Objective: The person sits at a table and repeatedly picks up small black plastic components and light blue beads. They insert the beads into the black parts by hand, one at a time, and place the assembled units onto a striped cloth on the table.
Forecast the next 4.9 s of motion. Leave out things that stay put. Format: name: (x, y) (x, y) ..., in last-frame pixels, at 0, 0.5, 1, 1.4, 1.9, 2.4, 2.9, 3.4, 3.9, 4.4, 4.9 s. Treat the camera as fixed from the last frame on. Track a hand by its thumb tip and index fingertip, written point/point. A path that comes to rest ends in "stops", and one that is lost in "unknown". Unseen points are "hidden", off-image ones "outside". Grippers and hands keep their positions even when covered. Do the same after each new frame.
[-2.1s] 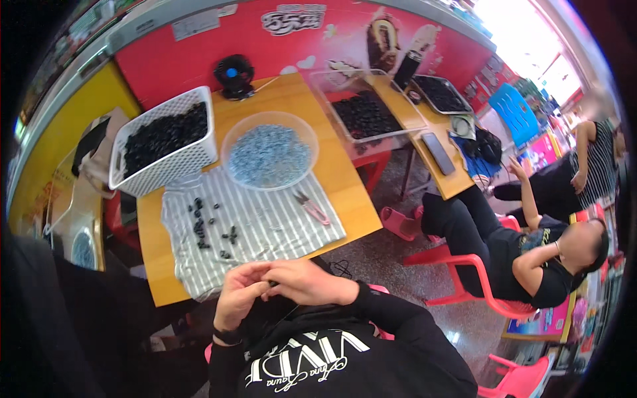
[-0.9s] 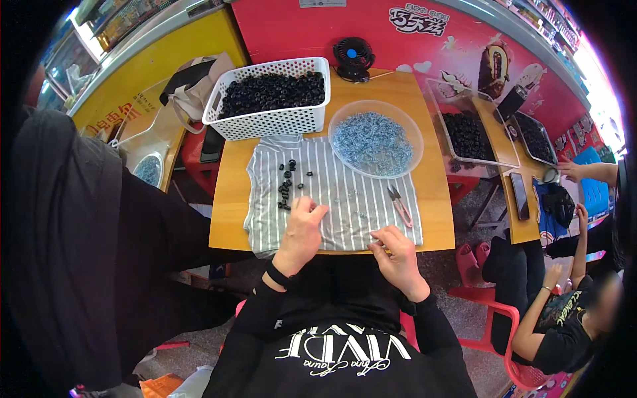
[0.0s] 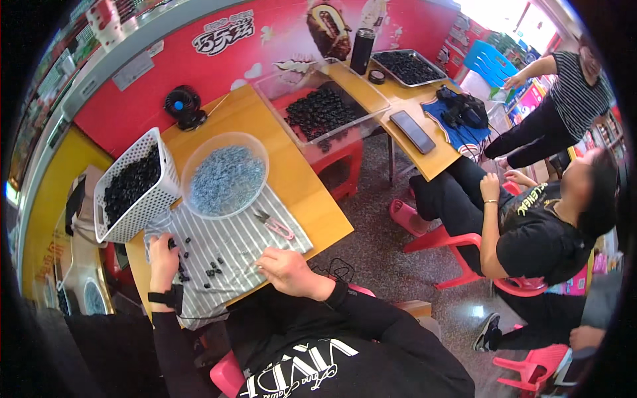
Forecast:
left hand: (174, 250)/(170, 235) (174, 256)/(173, 246) (181, 256)/(180, 240) (187, 283)/(181, 267) (195, 293)/(189, 280) (185, 280)/(181, 271) (176, 278)/(174, 271) (176, 277)/(173, 271) (176, 278)/(174, 272) (177, 283)/(175, 277) (185, 283)/(182, 275)

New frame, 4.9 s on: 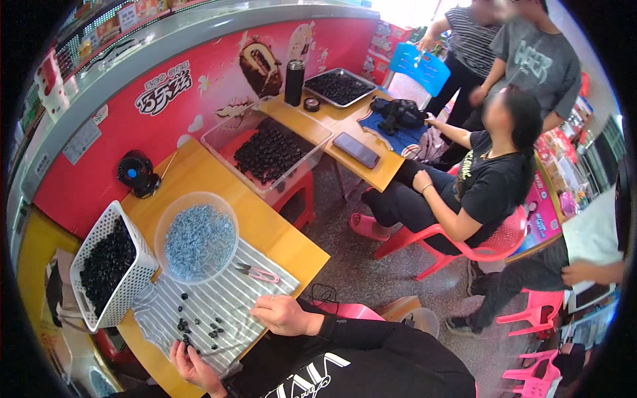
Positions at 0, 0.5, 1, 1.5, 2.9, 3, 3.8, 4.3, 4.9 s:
right hand: (260, 317)/(257, 314) (261, 315)/(258, 312) (261, 316)/(256, 313) (262, 315)/(256, 312) (262, 315)/(257, 311) (262, 315)/(257, 311) (416, 197)/(430, 186) (411, 141)/(430, 126) (421, 127)/(444, 114)

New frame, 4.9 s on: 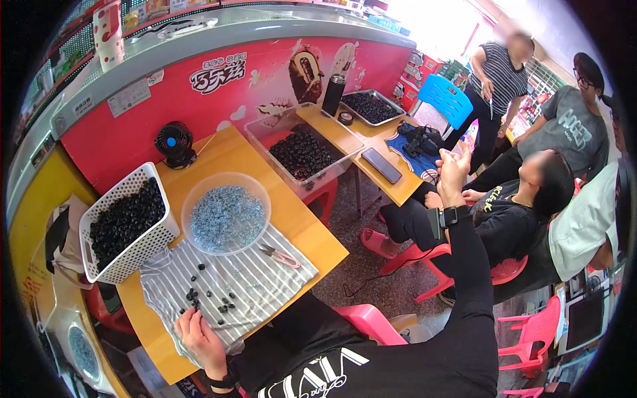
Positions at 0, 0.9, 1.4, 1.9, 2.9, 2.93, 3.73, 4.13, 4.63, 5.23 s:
left hand: (201, 322)/(198, 314) (206, 325)/(201, 312) (205, 324)/(202, 315) (207, 321)/(203, 310) (207, 329)/(203, 316) (205, 330)/(200, 317) (200, 318)/(196, 306) (205, 323)/(200, 310) (201, 333)/(194, 321) (211, 331)/(202, 317)
right hand: (443, 150)/(464, 142) (383, 158)/(401, 132) (387, 168)/(392, 153) (361, 193)/(356, 188) (344, 232)/(337, 229) (353, 237)/(346, 236) (412, 353)/(414, 356) (425, 250)/(426, 246) (476, 152)/(492, 143) (335, 244)/(333, 235)

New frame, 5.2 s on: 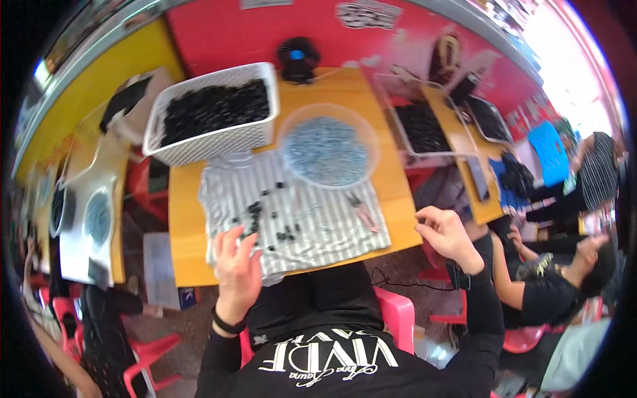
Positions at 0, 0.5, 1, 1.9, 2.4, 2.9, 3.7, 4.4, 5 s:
small black plastic part: hidden hidden hidden hidden (296, 253) (306, 256) (287, 273) (260, 268) (268, 268)
left hand: (255, 254)/(255, 236) (282, 266)/(282, 252) (277, 272)/(275, 258) (250, 213)/(250, 209) (295, 259)/(297, 246) (306, 263)/(309, 251) (280, 275)/(285, 266) (253, 272)/(257, 261) (260, 272)/(265, 262)
right hand: (419, 227)/(419, 218) (322, 242)/(321, 233) (305, 235)/(307, 227) (301, 254)/(297, 251) (332, 236)/(332, 227) (319, 243)/(321, 240) (311, 269)/(307, 254) (495, 203)/(503, 199) (441, 190)/(444, 175)

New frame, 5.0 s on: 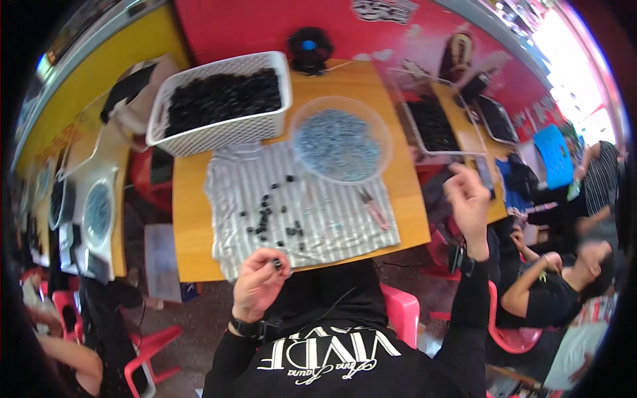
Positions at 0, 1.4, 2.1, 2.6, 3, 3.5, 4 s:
small black plastic part: (277, 264) (282, 266) (283, 269) (283, 264) (291, 263) (301, 263) (300, 264)
left hand: (268, 267)/(274, 257) (274, 268)/(281, 260) (276, 272)/(284, 260) (276, 268)/(284, 258) (283, 265)/(291, 253) (294, 267)/(300, 257) (293, 266)/(300, 257)
right hand: (451, 189)/(454, 175) (438, 331)/(443, 332) (306, 229)/(313, 226) (305, 226)/(307, 221) (303, 256)/(303, 248) (309, 264)/(306, 261) (310, 266)/(307, 261)

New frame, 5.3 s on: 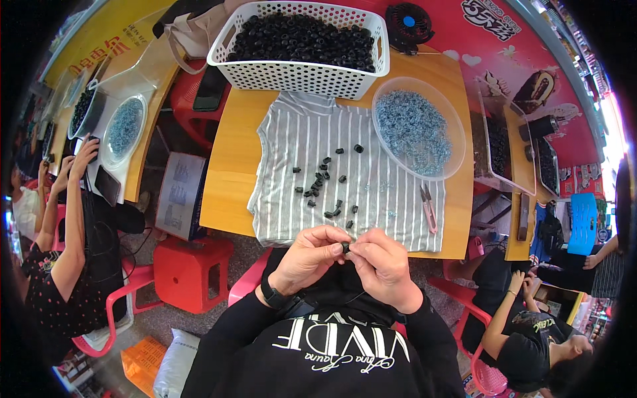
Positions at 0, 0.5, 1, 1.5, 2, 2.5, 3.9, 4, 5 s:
small black plastic part: (345, 248) (348, 252) (351, 259) (359, 250) (367, 242) (364, 245) hidden hidden (472, 197)
left hand: (337, 247)/(345, 239) (341, 250)/(348, 245) (349, 255)/(362, 235) (353, 269)/(366, 249) (359, 243)/(370, 231) (358, 246)/(368, 237) (365, 238)/(376, 222) (365, 236)/(376, 222) (342, 228)/(350, 208)
right hand: (353, 253)/(354, 248) (355, 259)/(359, 258) (351, 272)/(349, 251) (356, 282)/(359, 270) (368, 252)/(378, 241) (367, 254)/(373, 248) (369, 244)/(372, 225) (369, 243)/(372, 225) (467, 199)/(476, 187)

